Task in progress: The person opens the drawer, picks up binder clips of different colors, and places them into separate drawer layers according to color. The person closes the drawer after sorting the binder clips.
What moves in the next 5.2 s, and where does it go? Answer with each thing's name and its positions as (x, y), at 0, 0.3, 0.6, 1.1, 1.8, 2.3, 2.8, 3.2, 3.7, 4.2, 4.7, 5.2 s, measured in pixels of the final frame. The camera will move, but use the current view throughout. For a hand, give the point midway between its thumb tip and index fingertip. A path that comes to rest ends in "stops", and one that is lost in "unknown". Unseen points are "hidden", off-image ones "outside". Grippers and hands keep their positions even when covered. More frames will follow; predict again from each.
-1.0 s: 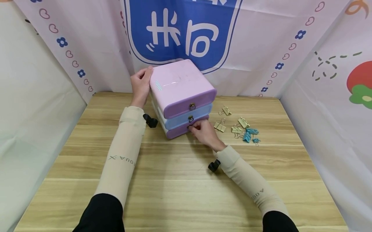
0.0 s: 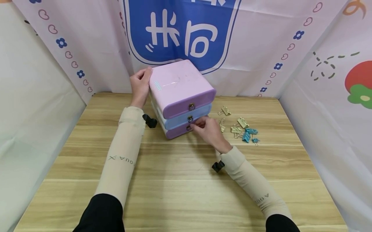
light blue plastic drawer: (188, 117) (188, 117) (188, 117) (188, 117) (190, 121) (191, 124) (193, 126) stops
right hand: (187, 126) (187, 123) (185, 122) (184, 124) (188, 128) (191, 135) (195, 140) (197, 145) (197, 147) (212, 143) (231, 138) (239, 136)

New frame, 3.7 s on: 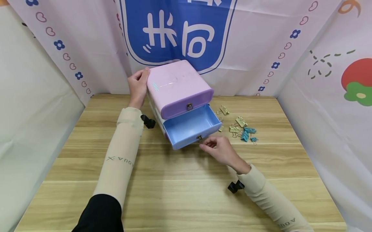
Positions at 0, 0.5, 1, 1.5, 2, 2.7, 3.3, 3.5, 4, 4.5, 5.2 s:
large teal binder clip: (245, 136) (245, 136) (245, 136) (245, 136) (245, 132) (245, 131) (244, 130) (243, 128) (238, 122) (228, 116) (201, 116)
right hand: (196, 147) (210, 142) (229, 137) (238, 135) (239, 136) (242, 135) (243, 132) (242, 129) (236, 124) (225, 115) (200, 114)

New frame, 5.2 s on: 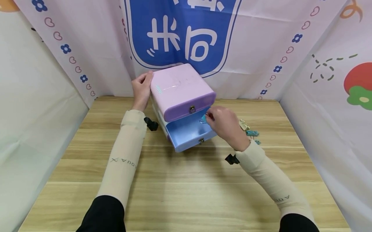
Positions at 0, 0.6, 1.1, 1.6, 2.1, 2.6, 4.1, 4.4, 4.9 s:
large teal binder clip: (204, 119) (201, 124) stops
right hand: (202, 117) (198, 121) (194, 123) (195, 122) (210, 119) (232, 122) (248, 137) (248, 134) (249, 130)

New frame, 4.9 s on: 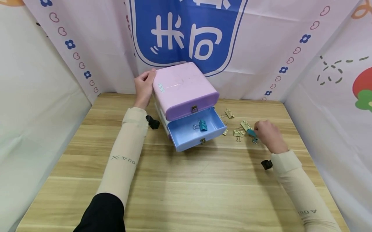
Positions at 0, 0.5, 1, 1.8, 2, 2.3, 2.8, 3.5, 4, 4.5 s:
large teal binder clip: (252, 133) (253, 128) (247, 121) (226, 118) (218, 118) (205, 118) (189, 126) (183, 130) stops
right hand: (252, 132) (252, 127) (245, 120) (225, 118) (217, 117) (205, 119) (189, 123) (180, 124) (178, 133) (192, 126)

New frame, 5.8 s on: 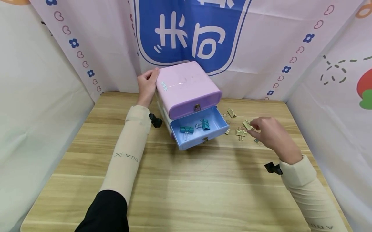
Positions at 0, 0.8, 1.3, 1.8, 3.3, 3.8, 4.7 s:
small teal binder clip: (256, 140) (256, 140) (258, 138) (257, 136) (234, 119) (218, 117) (215, 127)
right hand: (243, 130) (252, 138) (252, 142) (252, 140) (228, 122) (211, 121) (212, 123)

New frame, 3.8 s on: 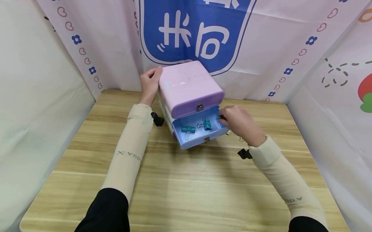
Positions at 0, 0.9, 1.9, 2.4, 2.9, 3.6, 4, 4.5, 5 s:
light blue plastic drawer: (201, 128) (201, 128) (201, 128) (201, 128) (201, 128) (200, 127) (200, 125) (198, 122) (197, 120)
small teal binder clip: (221, 117) (217, 127) (217, 127) (217, 127) (217, 127) (217, 127) hidden hidden hidden
right hand: (213, 120) (214, 123) (208, 144) (201, 144) (201, 145) (199, 141) (197, 136) (193, 129) (192, 126)

